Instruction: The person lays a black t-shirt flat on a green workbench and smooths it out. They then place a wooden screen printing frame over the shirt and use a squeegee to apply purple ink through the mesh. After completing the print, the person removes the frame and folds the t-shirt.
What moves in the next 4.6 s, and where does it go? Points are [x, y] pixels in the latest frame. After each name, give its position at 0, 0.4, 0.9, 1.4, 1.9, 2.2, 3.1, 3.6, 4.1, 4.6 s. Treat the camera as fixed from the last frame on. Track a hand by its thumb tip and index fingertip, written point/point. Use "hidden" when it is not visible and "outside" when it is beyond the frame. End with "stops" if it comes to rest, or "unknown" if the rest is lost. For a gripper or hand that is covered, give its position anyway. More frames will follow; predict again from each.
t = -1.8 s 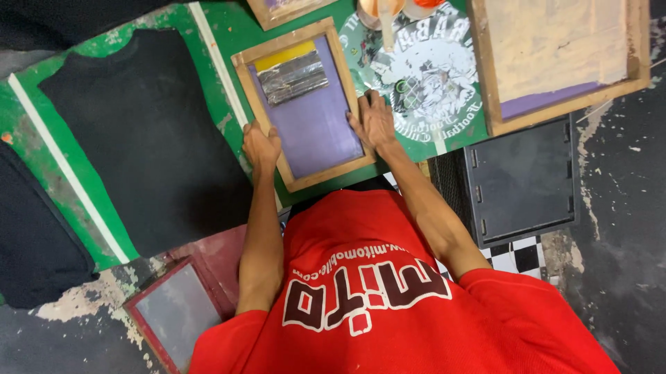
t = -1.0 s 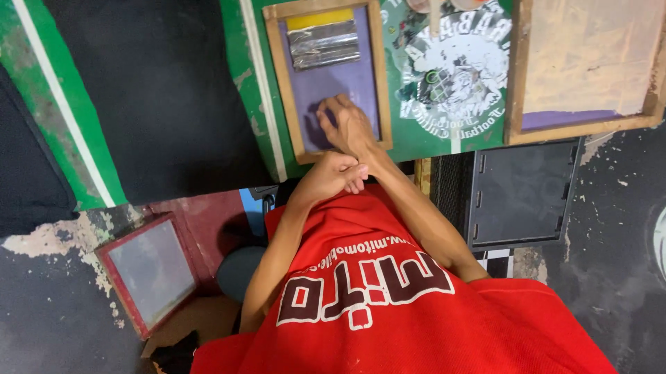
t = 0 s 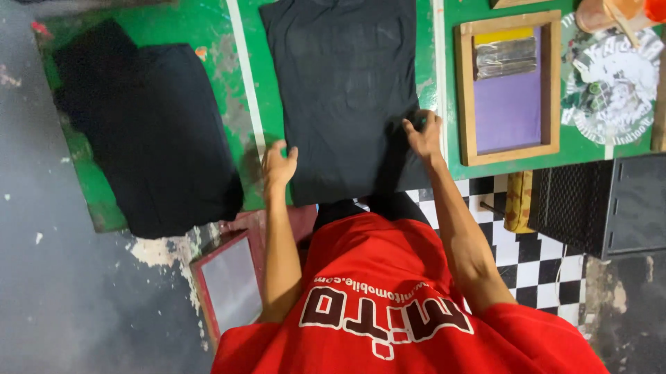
black t-shirt: [349, 99] [365, 121] [494, 166] [621, 222] [636, 252] outside stops
left hand: [298, 153]/[288, 152] [315, 135]/[305, 142] [415, 137]/[417, 125] [615, 151]/[615, 145] outside [625, 211]/[612, 207] outside [568, 343]/[557, 329] [456, 343]/[422, 295] [337, 278]/[323, 247]
right hand: [408, 121]/[421, 113] [438, 135]/[438, 145] [610, 205]/[617, 203] [665, 293]/outside outside [641, 284]/[634, 280] outside outside/[519, 323] [430, 287]/[407, 283] [345, 242]/[344, 241]

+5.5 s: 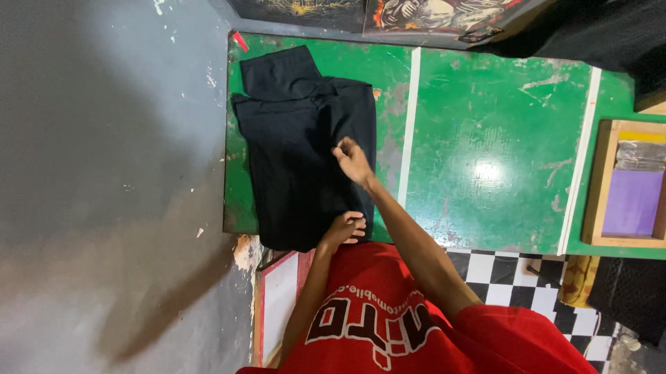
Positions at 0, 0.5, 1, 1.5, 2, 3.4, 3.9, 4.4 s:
black t-shirt: [307, 156] [349, 176] [599, 228] [513, 149] [489, 164] [653, 266] [608, 233] outside
left hand: [365, 221]/[363, 218] [354, 214]/[362, 199] [484, 212]/[477, 232] [475, 150]/[467, 134] [431, 186]/[436, 174] outside outside outside
right hand: [335, 149]/[340, 145] [427, 171]/[413, 153] outside [540, 184]/[561, 162] [501, 221]/[504, 208] outside [632, 261]/[630, 257] outside

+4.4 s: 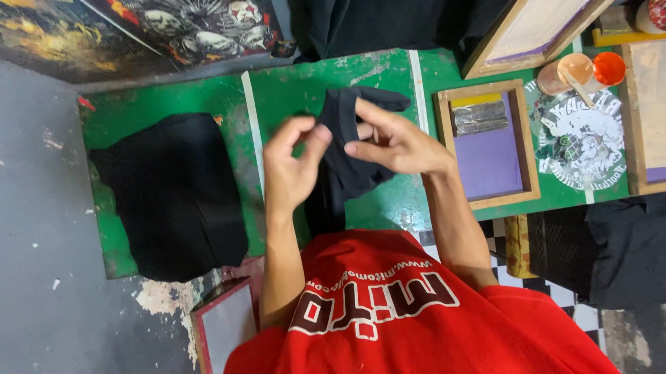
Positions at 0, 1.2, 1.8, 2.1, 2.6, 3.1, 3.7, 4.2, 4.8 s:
black t-shirt: [346, 151] [361, 157] [358, 146] [369, 143] [352, 159] [340, 148] [340, 168] [356, 153] [360, 153]
left hand: [323, 128]/[315, 121] [344, 118]/[341, 102] [343, 148]/[337, 141] [342, 169]/[326, 166] [316, 151]/[358, 153] [300, 149]/[309, 142] [292, 163]/[346, 152] [341, 166]/[345, 152] [327, 160]/[324, 146]
right hand: [352, 153]/[333, 101] [380, 161]/[364, 130] [378, 142]/[379, 133] [396, 106]/[415, 112] [399, 153]/[384, 164] [363, 144]/[366, 159] [383, 166]/[346, 205] [393, 161]/[376, 137] [380, 162]/[381, 157]

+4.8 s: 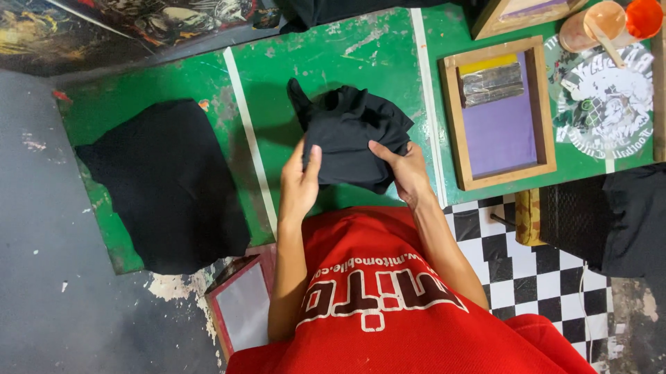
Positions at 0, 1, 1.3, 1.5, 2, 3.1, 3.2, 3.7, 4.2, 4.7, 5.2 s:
black t-shirt: [352, 137] [366, 172] [347, 141] [353, 142] [346, 149] [349, 136] [349, 136] [350, 136] [351, 141] [345, 139] [338, 142]
left hand: [316, 148]/[312, 132] [307, 172]/[310, 168] [311, 150]/[318, 167] [318, 154]/[318, 173] [292, 177]/[297, 184] [339, 169]/[331, 153] [340, 175]/[332, 151] [329, 161]/[335, 142] [317, 168]/[320, 149] [323, 153]/[335, 133] [311, 147]/[317, 131]
right hand: [374, 146]/[376, 139] [402, 154]/[388, 162] [359, 152]/[347, 154] [335, 164]/[344, 137] [378, 143]/[378, 140] [340, 175]/[337, 160] [344, 165]/[340, 157] [374, 132]/[387, 117] [383, 128]/[378, 121] [358, 157]/[356, 141] [355, 150]/[365, 143]

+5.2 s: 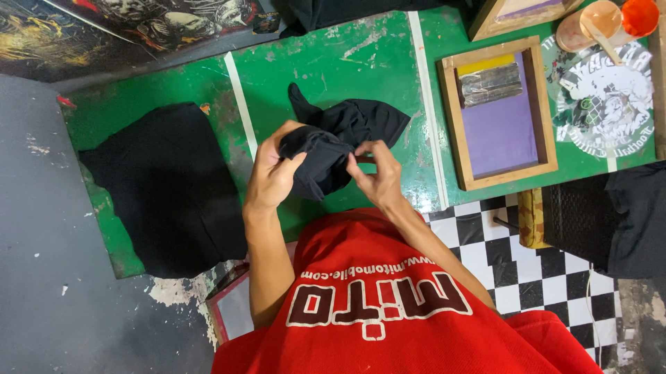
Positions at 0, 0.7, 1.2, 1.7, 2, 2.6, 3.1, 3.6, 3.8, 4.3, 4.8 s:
black t-shirt: [333, 148] [338, 151] [371, 142] [348, 138] [358, 143] [354, 140] [359, 137] [351, 136] [350, 136] [354, 136] [351, 147]
left hand: [306, 153]/[312, 137] [272, 136]/[269, 127] [358, 168]/[356, 162] [348, 171]/[345, 158] [335, 161]/[333, 161] [341, 171]/[335, 151] [349, 172]/[346, 156] [345, 156]/[347, 141] [351, 166]/[348, 149] [334, 153]/[331, 149] [320, 159]/[321, 159]
right hand: [351, 156]/[360, 148] [423, 143]/[420, 147] [368, 163]/[367, 158] [363, 170]/[361, 167] [375, 171]/[375, 170] [372, 176]/[371, 170] [377, 163]/[377, 155] [363, 141]/[367, 124] [361, 149]/[365, 142] [350, 173]/[351, 171] [355, 178]/[353, 177]

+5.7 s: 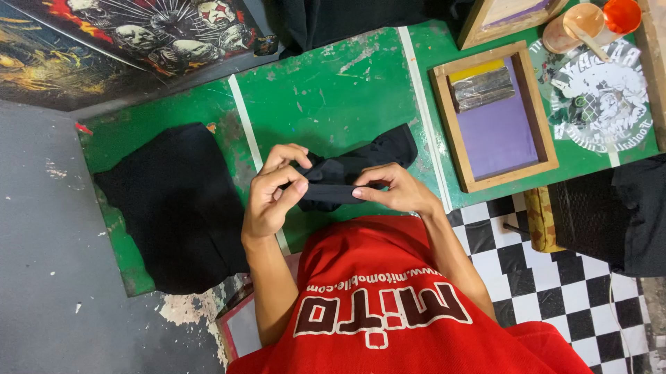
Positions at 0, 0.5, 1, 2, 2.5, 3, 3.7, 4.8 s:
left hand: [308, 185]/[305, 189] [336, 198]/[331, 172] [303, 183]/[301, 184] [322, 188]/[318, 166] [294, 191]/[289, 188] [311, 206]/[304, 201] [317, 211]/[312, 212] [334, 204]/[327, 202]
right hand: [356, 195]/[355, 195] [353, 201]/[349, 197] [355, 198]/[355, 199] [354, 196]/[353, 199] [365, 193]/[369, 193] [367, 201]/[369, 197] [397, 168]/[398, 163] [343, 204]/[332, 174]

